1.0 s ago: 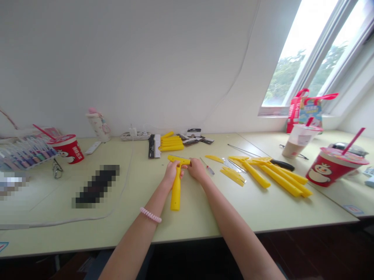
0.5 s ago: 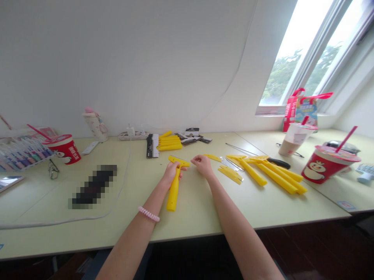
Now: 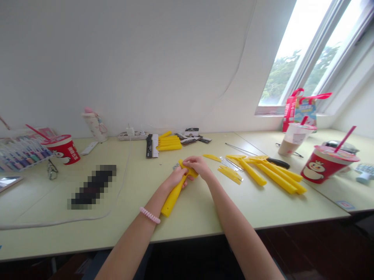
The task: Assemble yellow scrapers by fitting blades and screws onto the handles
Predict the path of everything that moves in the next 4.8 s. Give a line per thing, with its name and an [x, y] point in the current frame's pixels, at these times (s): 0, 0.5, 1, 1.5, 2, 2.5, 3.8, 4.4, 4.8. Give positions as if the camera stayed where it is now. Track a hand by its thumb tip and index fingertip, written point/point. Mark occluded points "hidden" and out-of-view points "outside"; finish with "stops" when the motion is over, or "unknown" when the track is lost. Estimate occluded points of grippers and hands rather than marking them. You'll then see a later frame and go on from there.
yellow scraper: [176, 190] [173, 181] [173, 181] [174, 183] [174, 183] [174, 184] [182, 183] [185, 167] [174, 167]
left hand: [189, 169]/[192, 168] [176, 161]/[176, 160] [174, 161]/[174, 160] [179, 162]/[179, 161] [182, 163]/[182, 162] [182, 163]/[181, 162] [188, 177]/[194, 164] [184, 176]/[193, 162] [177, 166]/[179, 149]
right hand: [184, 164]/[184, 164] [192, 162]/[188, 161] [184, 164]/[182, 166] [190, 159]/[189, 160] [186, 164]/[185, 163] [185, 163]/[185, 160] unknown

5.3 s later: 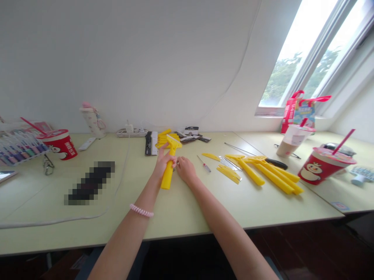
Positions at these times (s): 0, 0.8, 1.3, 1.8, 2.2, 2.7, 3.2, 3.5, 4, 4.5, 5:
yellow scraper: [169, 163] [172, 169] [174, 172] [172, 169] [173, 169] [172, 169] [172, 169] [172, 171] stops
small screwdriver: [205, 165] hidden hidden [203, 162] [206, 159] [202, 156] stops
left hand: [176, 157]/[169, 142] [181, 164]/[178, 149] [183, 168]/[183, 152] [180, 164]/[177, 150] [180, 165]/[177, 151] [180, 165]/[177, 151] [180, 165]/[178, 151] [181, 166]/[179, 152] stops
right hand: [178, 163]/[177, 164] [193, 156]/[192, 158] [192, 158]/[193, 159] [203, 160]/[204, 161] [208, 159]/[208, 162] [207, 155]/[204, 156] [207, 155]/[204, 156] [205, 154]/[205, 159] [210, 151]/[206, 154] [208, 153]/[207, 155] [206, 153]/[207, 157]

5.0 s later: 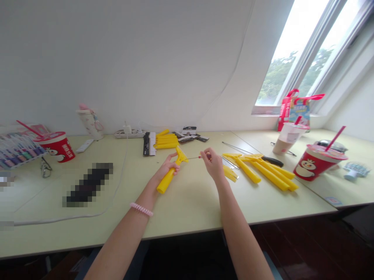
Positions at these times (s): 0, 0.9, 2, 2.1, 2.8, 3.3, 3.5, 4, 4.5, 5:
yellow scraper: [171, 172] [171, 173] [171, 173] [171, 173] [170, 169] [170, 169] [170, 169] [170, 171] [166, 165] [164, 164]
small screwdriver: [199, 157] [199, 159] [199, 159] [199, 159] [199, 156] [199, 157] [199, 157] [199, 159] [211, 152] [177, 166]
left hand: [179, 166]/[179, 152] [179, 168]/[179, 154] [180, 167]/[179, 154] [180, 168]/[179, 154] [178, 164]/[175, 151] [178, 164]/[176, 150] [178, 164]/[176, 151] [179, 166]/[177, 152] [173, 160]/[167, 148] [170, 159]/[164, 148]
right hand: [203, 152]/[204, 156] [202, 155]/[202, 155] [200, 156]/[202, 158] [200, 157]/[202, 160] [202, 153]/[202, 156] [201, 154]/[202, 157] [201, 154]/[202, 157] [200, 154]/[201, 159] [206, 151]/[207, 153] [175, 168]/[172, 168]

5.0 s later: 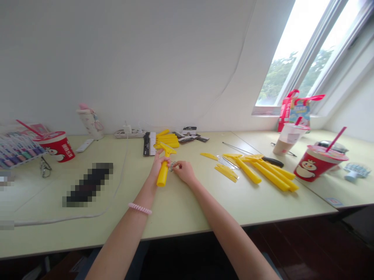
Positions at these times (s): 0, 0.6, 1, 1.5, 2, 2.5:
yellow scraper: [165, 164] [165, 164] [167, 166] [166, 167] [167, 167] [173, 174]
small screwdriver: [178, 166] [178, 168] [182, 168] [183, 167] [189, 163] [195, 160]
left hand: [170, 159]/[165, 148] [171, 159]/[166, 148] [173, 161]/[168, 149] [173, 161]/[168, 149] [174, 163]/[172, 151] [181, 172]/[184, 158]
right hand: [175, 168]/[173, 169] [176, 169]/[173, 170] [181, 170]/[177, 169] [183, 170]/[181, 171] [187, 159]/[189, 163] [194, 153]/[195, 154]

